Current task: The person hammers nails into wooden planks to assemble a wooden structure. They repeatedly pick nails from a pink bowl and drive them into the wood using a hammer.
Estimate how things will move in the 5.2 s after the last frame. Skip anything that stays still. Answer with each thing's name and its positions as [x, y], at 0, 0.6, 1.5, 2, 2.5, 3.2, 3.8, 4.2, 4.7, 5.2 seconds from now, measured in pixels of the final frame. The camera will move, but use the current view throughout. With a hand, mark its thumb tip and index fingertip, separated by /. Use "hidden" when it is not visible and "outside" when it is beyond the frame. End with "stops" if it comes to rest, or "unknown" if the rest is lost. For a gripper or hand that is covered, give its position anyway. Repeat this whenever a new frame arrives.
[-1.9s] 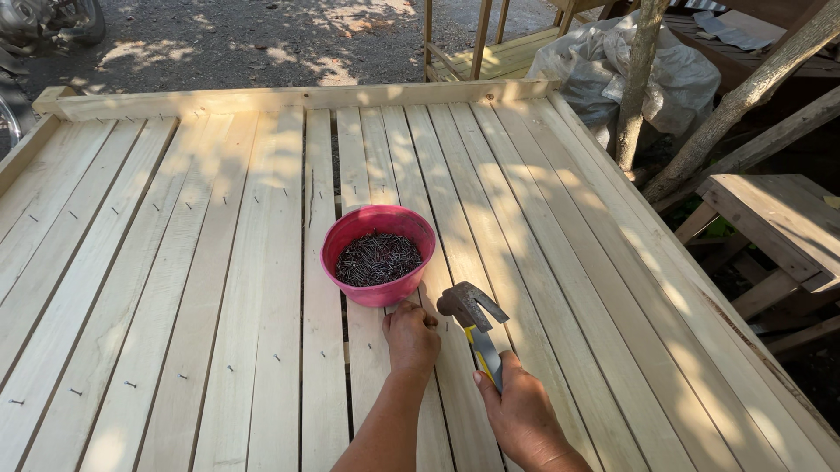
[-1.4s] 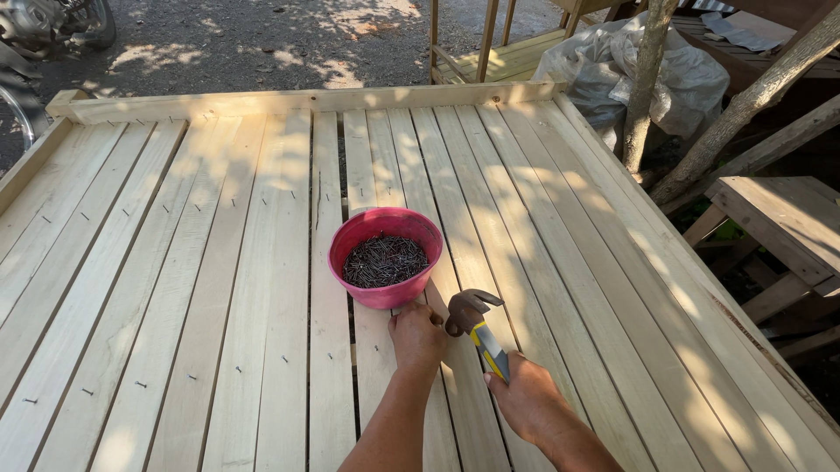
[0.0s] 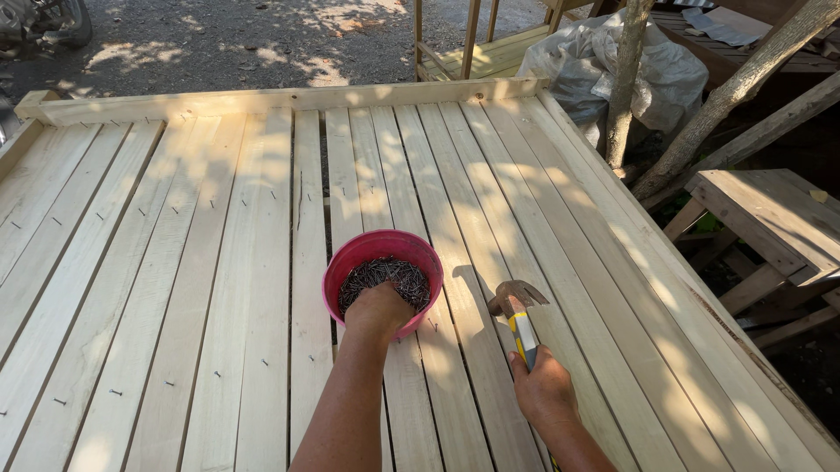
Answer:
claw hammer with yellow-gray handle: [521, 325] [522, 325] [520, 325] [518, 325] [516, 331] [518, 333] [517, 332] [517, 342] [509, 343] [513, 333]
small steel nail: hidden [399, 271] [408, 275] [476, 280] [473, 317] [470, 317] [478, 322] [477, 324] [475, 321] [471, 319]
left hand: [402, 306]/[392, 290] [400, 270]/[401, 265] [406, 277]/[402, 266] [465, 275]/[471, 275] [469, 314]/[469, 313] [470, 318]/[469, 317] [474, 322]/[473, 322] [475, 325]/[474, 325] [467, 324]/[468, 322] [452, 338]/[453, 323]
right hand: [512, 352]/[529, 366] [513, 354]/[528, 372] [511, 354]/[525, 371] [508, 353]/[524, 371] [508, 365]/[525, 374] [509, 368]/[524, 377] [508, 369]/[527, 376] [510, 375]/[528, 390] [509, 378]/[530, 392] [507, 369]/[525, 379]

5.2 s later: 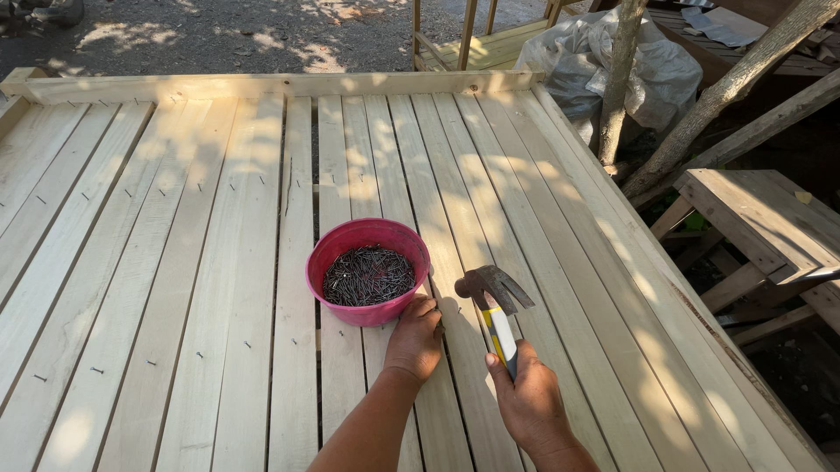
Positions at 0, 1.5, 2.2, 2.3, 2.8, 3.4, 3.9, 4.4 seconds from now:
claw hammer with yellow-gray handle: [497, 324] [489, 323] [545, 326] stops
left hand: [439, 328]/[440, 313] [392, 279]/[384, 276] [388, 274]/[388, 278] [388, 280]/[393, 282] [410, 267]/[416, 269] [404, 241]/[412, 232] [402, 233]/[406, 226] [417, 230]/[417, 226]
right hand: [490, 359]/[508, 370] [489, 354]/[505, 368] [535, 350]/[552, 366] stops

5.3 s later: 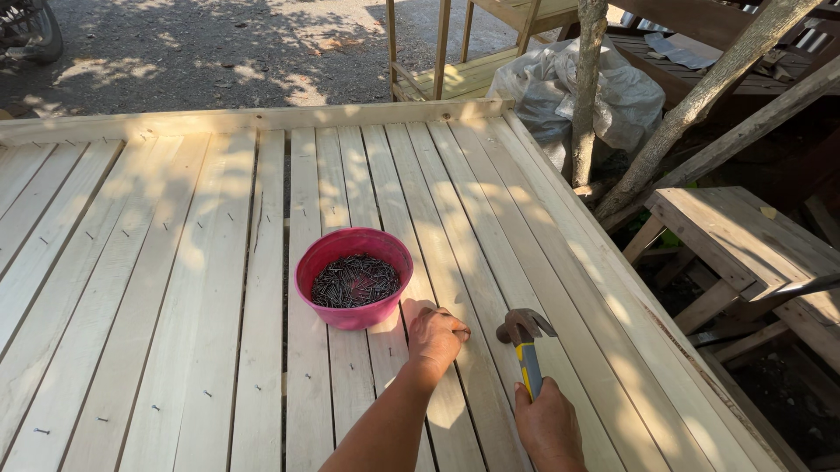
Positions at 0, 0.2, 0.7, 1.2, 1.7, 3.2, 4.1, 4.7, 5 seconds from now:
claw hammer with yellow-gray handle: [526, 354] [528, 354] [526, 354] [524, 356] [500, 355] [499, 349] [545, 352] stops
left hand: [468, 333]/[470, 330] [468, 333]/[470, 333] [465, 333]/[470, 335] [467, 340]/[470, 338] [458, 342]/[462, 338] [451, 349]/[454, 343] [377, 288]/[376, 284] [381, 263]/[381, 261] [378, 256]/[377, 249]
right hand: [518, 383]/[535, 398] [519, 384]/[536, 399] [517, 385]/[536, 401] [514, 388]/[533, 404] [496, 391]/[518, 407] [495, 380]/[516, 397] [535, 379]/[553, 398] stops

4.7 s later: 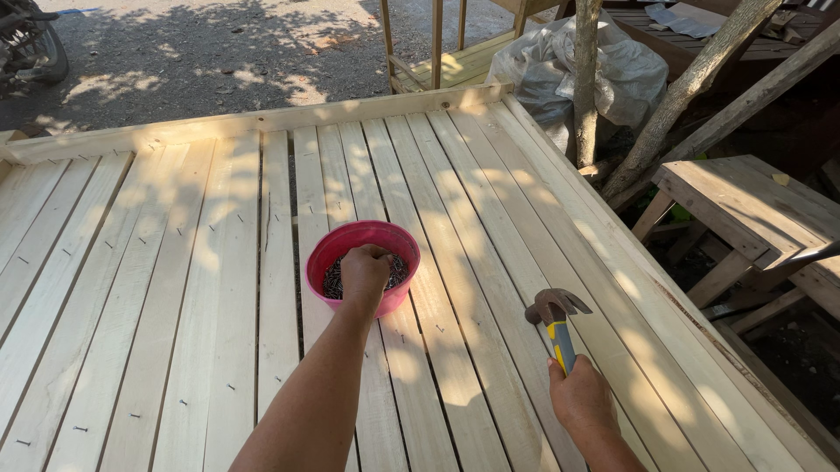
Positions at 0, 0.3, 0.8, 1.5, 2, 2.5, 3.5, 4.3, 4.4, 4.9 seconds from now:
claw hammer with yellow-gray handle: [559, 333] [558, 333] [558, 334] [557, 333] [550, 322] [547, 321] [546, 324] [537, 331] [541, 329] [531, 321]
small steel nail: [388, 258] [386, 256] [382, 260] [382, 255] [386, 258] [454, 263] [504, 312] stops
left hand: [390, 255]/[390, 254] [387, 248]/[385, 242] [380, 246]/[383, 246] [380, 248]/[382, 248] [385, 254]/[386, 250] [455, 264]/[455, 262] [502, 314]/[503, 311] [500, 316]/[504, 313] [499, 317]/[502, 310] [473, 331]/[478, 314]
right hand: [550, 359]/[569, 377] [551, 359]/[568, 377] [551, 360]/[570, 376] [549, 360]/[566, 379] [543, 348]/[560, 364] [539, 347]/[557, 362] [536, 352]/[554, 369] [531, 360]/[553, 378] [534, 357]/[556, 375] [524, 352]/[547, 370]

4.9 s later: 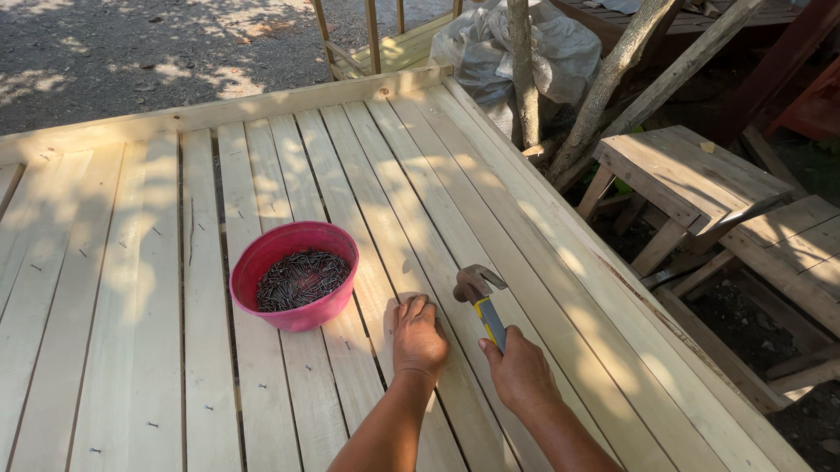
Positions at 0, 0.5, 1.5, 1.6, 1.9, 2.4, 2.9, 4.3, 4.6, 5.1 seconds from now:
claw hammer with yellow-gray handle: [486, 309] [517, 319] [513, 315] [514, 314] [513, 313] [515, 313] [512, 318] [517, 310] [502, 316] [519, 322]
left hand: [430, 325]/[434, 307] [458, 307]/[459, 301] [459, 289]/[456, 287] [452, 295]/[453, 292] [458, 306]/[459, 302] [462, 306]/[462, 305] [464, 311]/[463, 309] [443, 333]/[449, 307] stops
right hand: [481, 342]/[504, 357] [508, 347]/[530, 362] [506, 341]/[525, 358] [506, 342]/[526, 357] [506, 342]/[526, 356] [506, 342]/[526, 359] [504, 344]/[525, 360] [502, 344]/[520, 363] [495, 341]/[517, 358] [513, 350]/[534, 368]

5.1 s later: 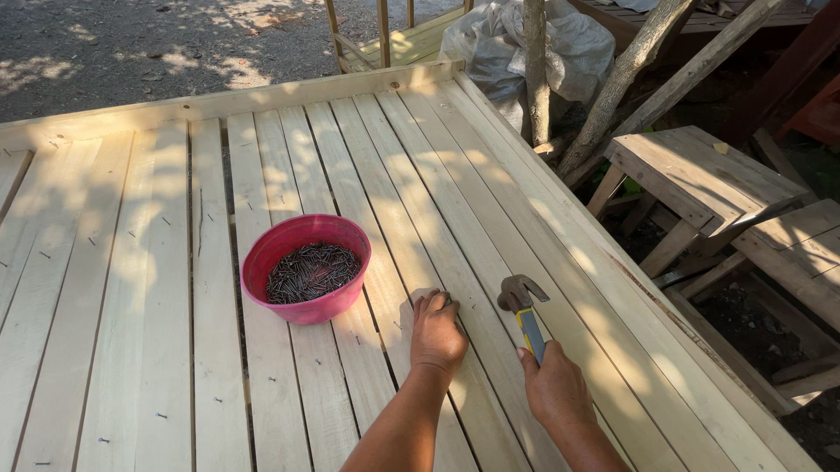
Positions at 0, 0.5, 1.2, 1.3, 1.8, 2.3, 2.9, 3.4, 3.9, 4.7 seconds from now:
claw hammer with yellow-gray handle: [528, 320] [538, 309] [535, 309] [535, 309] [536, 308] [537, 308] [536, 308] [536, 309] [553, 314] [554, 316]
pink bowl of nails: [306, 267] [304, 269] [328, 265] stops
small steel nail: hidden hidden hidden hidden [356, 254] [355, 259] [363, 260] [409, 248] [490, 288] [499, 295]
left hand: [448, 323]/[455, 302] [353, 238]/[354, 227] [358, 281]/[366, 279] [364, 281]/[371, 276] [352, 261]/[364, 247] [353, 271]/[357, 240] [357, 259]/[364, 254] [405, 244]/[409, 243] [491, 288]/[496, 284] [498, 291]/[500, 292]
right hand: [521, 348]/[542, 367] [530, 336]/[549, 354] [528, 335]/[545, 352] [528, 334]/[545, 352] [528, 335]/[547, 351] [528, 335]/[545, 353] [528, 333]/[546, 352] [529, 335]/[547, 353] [541, 341]/[559, 360] [540, 345]/[558, 365]

